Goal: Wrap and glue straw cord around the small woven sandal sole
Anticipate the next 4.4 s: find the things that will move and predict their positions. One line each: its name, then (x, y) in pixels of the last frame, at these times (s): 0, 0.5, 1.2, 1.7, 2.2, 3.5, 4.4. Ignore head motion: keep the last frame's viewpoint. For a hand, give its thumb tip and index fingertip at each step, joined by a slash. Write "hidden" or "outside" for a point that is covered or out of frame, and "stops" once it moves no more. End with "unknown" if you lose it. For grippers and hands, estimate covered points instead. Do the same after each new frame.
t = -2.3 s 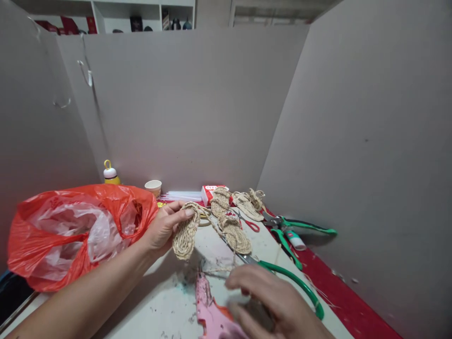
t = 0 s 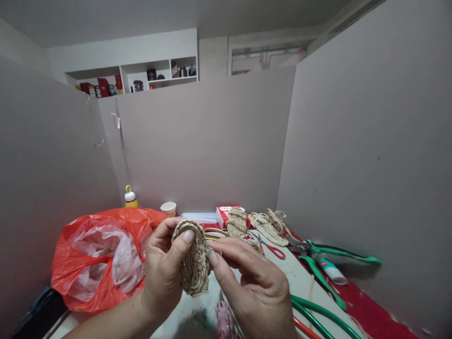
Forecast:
woven straw sandal sole with trailing cord: (193, 258) (192, 259) (191, 260) (188, 260) (201, 250) (202, 270) (224, 243)
left hand: (192, 231)/(187, 229) (191, 232)/(187, 230) (191, 231)/(187, 233) (194, 236)/(195, 225) (163, 199)/(178, 208) (195, 244)/(192, 245) (146, 188)/(141, 201)
right hand: (212, 254)/(201, 248) (211, 257)/(207, 254) (208, 260)/(204, 259) (201, 267)/(198, 251) (212, 249)/(209, 240) (212, 270)/(206, 252) (230, 241)/(231, 229)

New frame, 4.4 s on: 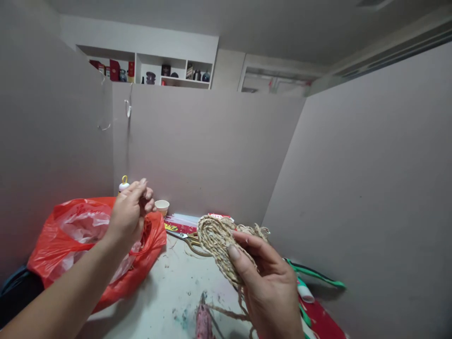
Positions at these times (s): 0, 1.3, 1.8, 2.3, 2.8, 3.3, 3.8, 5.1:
woven straw sandal sole with trailing cord: (223, 248) (225, 246) (217, 246) (212, 252) (202, 235) (204, 232) (214, 241) (211, 239)
left hand: (156, 182)/(147, 193) (215, 253)/(218, 236) (216, 261)/(222, 233) (198, 222)/(212, 236) (204, 250)/(207, 231) (211, 249)/(210, 234) (211, 251)/(212, 252) (214, 258)/(213, 247)
right hand: (230, 247)/(231, 236) (230, 243)/(234, 235) (223, 244)/(231, 237) (233, 272)/(227, 283) (224, 267)/(218, 258) (209, 244)/(205, 259) (221, 239)/(222, 253) (208, 256)/(205, 253)

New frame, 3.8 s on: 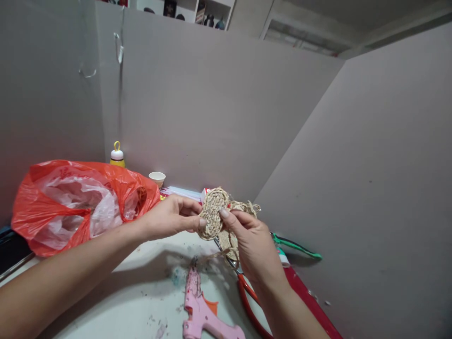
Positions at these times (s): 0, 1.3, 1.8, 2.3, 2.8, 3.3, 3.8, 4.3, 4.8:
woven straw sandal sole with trailing cord: (213, 214) (210, 211) (212, 213) (205, 219) (205, 220) (192, 202) (212, 233) (184, 250) (161, 153)
left hand: (211, 223)/(211, 224) (212, 230)/(212, 219) (210, 232)/(209, 218) (213, 229)/(215, 218) (215, 224)/(217, 216) (187, 200)/(196, 197) (191, 231)/(216, 237) (195, 255)/(194, 253) (170, 157)/(163, 153)
right hand: (221, 212)/(219, 225) (205, 228)/(202, 224) (215, 226)/(210, 232) (216, 218)/(217, 233) (216, 219)/(216, 228) (222, 236)/(224, 255) (211, 258)/(210, 260) (182, 294)/(186, 287) (232, 199)/(226, 194)

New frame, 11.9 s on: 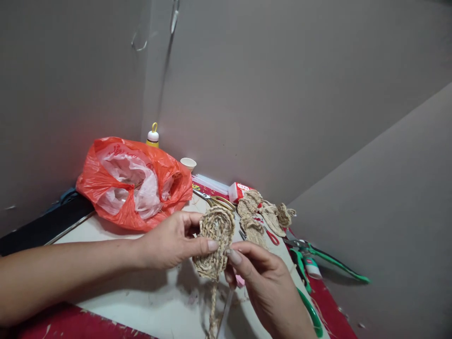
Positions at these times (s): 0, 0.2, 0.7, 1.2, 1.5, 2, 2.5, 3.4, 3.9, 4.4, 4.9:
woven straw sandal sole with trailing cord: (214, 243) (212, 242) (212, 246) (211, 249) (210, 251) (211, 250) (211, 255) (211, 257) (207, 259) (202, 252) (202, 228)
left hand: (229, 246)/(226, 248) (230, 244)/(223, 246) (228, 248)/(223, 247) (228, 249)/(223, 249) (226, 252)/(222, 254) (228, 252)/(222, 254) (229, 257)/(221, 259) (232, 259)/(230, 266) (229, 258)/(226, 266) (222, 256)/(216, 256) (214, 231)/(209, 228)
right hand: (228, 251)/(223, 259) (226, 248)/(223, 261) (225, 245)/(224, 254) (224, 247)/(222, 249) (222, 250)/(219, 249) (228, 251)/(227, 253) (223, 253)/(224, 258) (223, 257)/(223, 264) (218, 256)/(219, 263) (213, 249)/(214, 255) (217, 249)/(218, 237)

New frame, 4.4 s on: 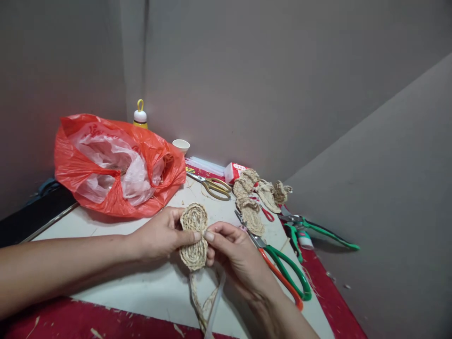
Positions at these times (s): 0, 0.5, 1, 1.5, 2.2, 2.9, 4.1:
woven straw sandal sole with trailing cord: (194, 236) (193, 212) (216, 212) (222, 206) hidden (247, 166) (236, 181)
left hand: (213, 240)/(208, 239) (206, 214)/(201, 211) (173, 162)/(166, 177) (222, 227)/(247, 145) (211, 184)/(206, 177) (264, 182)/(252, 185) (250, 190)/(243, 191)
right hand: (205, 232)/(206, 238) (208, 233)/(211, 220) (216, 236)/(221, 230) (220, 256)/(229, 249) unknown

